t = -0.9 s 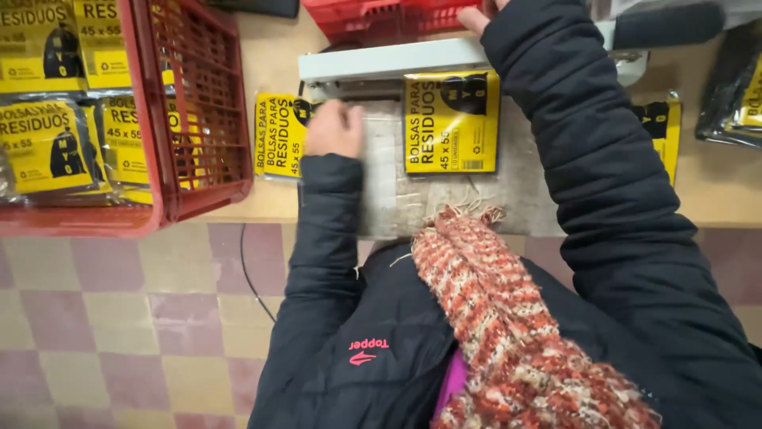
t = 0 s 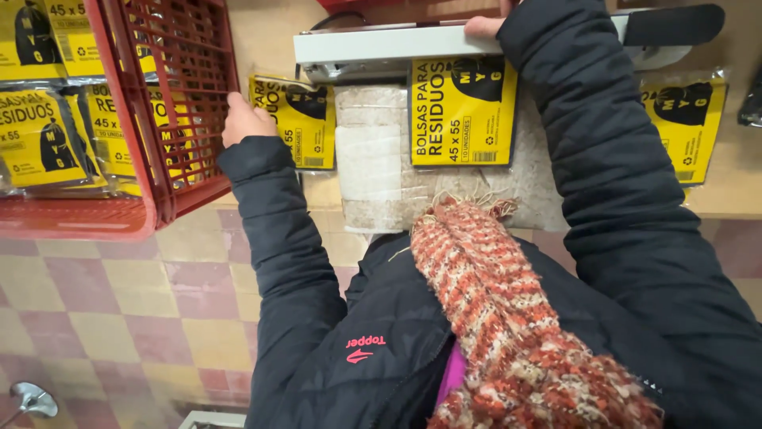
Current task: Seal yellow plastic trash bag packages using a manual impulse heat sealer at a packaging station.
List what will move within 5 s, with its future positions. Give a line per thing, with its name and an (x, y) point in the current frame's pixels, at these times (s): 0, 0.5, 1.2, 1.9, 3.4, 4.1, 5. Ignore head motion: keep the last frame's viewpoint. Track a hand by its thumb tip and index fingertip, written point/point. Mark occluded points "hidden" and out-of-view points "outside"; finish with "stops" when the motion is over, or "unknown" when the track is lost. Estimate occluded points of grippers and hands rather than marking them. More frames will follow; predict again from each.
white heat sealer lever with black handle: (500, 38) (521, 31) (531, 13) (531, 13) (531, 13) (531, 13) (476, 57)
yellow trash bag package: (462, 111) (462, 111) (477, 110) (571, 178) (665, 180) stops
yellow trash bag package: (295, 123) (292, 138) (349, 167) (444, 184) (429, 157) (445, 118) (458, 123)
left hand: (259, 109)/(246, 108) (249, 133)/(246, 125) (300, 167)/(301, 167) (531, 134)/(523, 107) (386, 114)/(380, 114) (400, 79)/(386, 85) (337, 103)/(325, 117)
right hand: (471, 31)/(505, 27) outside (512, 103)/(525, 79) (617, 171)/(641, 149) (485, 112)/(479, 102) (495, 60)/(511, 66) (459, 48)/(497, 35)

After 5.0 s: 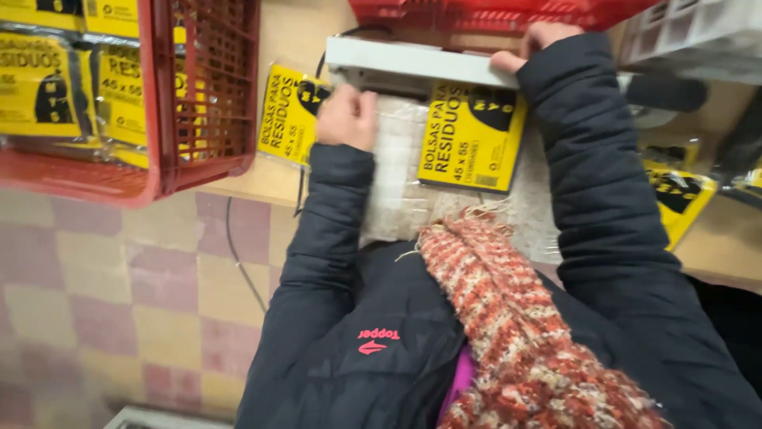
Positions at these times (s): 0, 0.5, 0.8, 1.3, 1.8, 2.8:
white heat sealer lever with black handle: (512, 72) (522, 66) (533, 62) (548, 79) (579, 60) (579, 60)
yellow trash bag package: (472, 135) (472, 135) (472, 135) (472, 135) (488, 115) (655, 184)
yellow trash bag package: (293, 116) (319, 113) (321, 117) (333, 135) (343, 146) (456, 175)
left hand: (369, 93)/(355, 105) (303, 98)/(275, 85) (297, 94)/(281, 84) (302, 123)/(291, 104) (314, 139)/(301, 126) (406, 137)/(415, 129)
right hand: (495, 62)/(532, 56) (511, 55)/(544, 61) (515, 51)/(546, 54) (542, 45)/(564, 44) (516, 122)/(544, 112) (530, 157)/(524, 126)

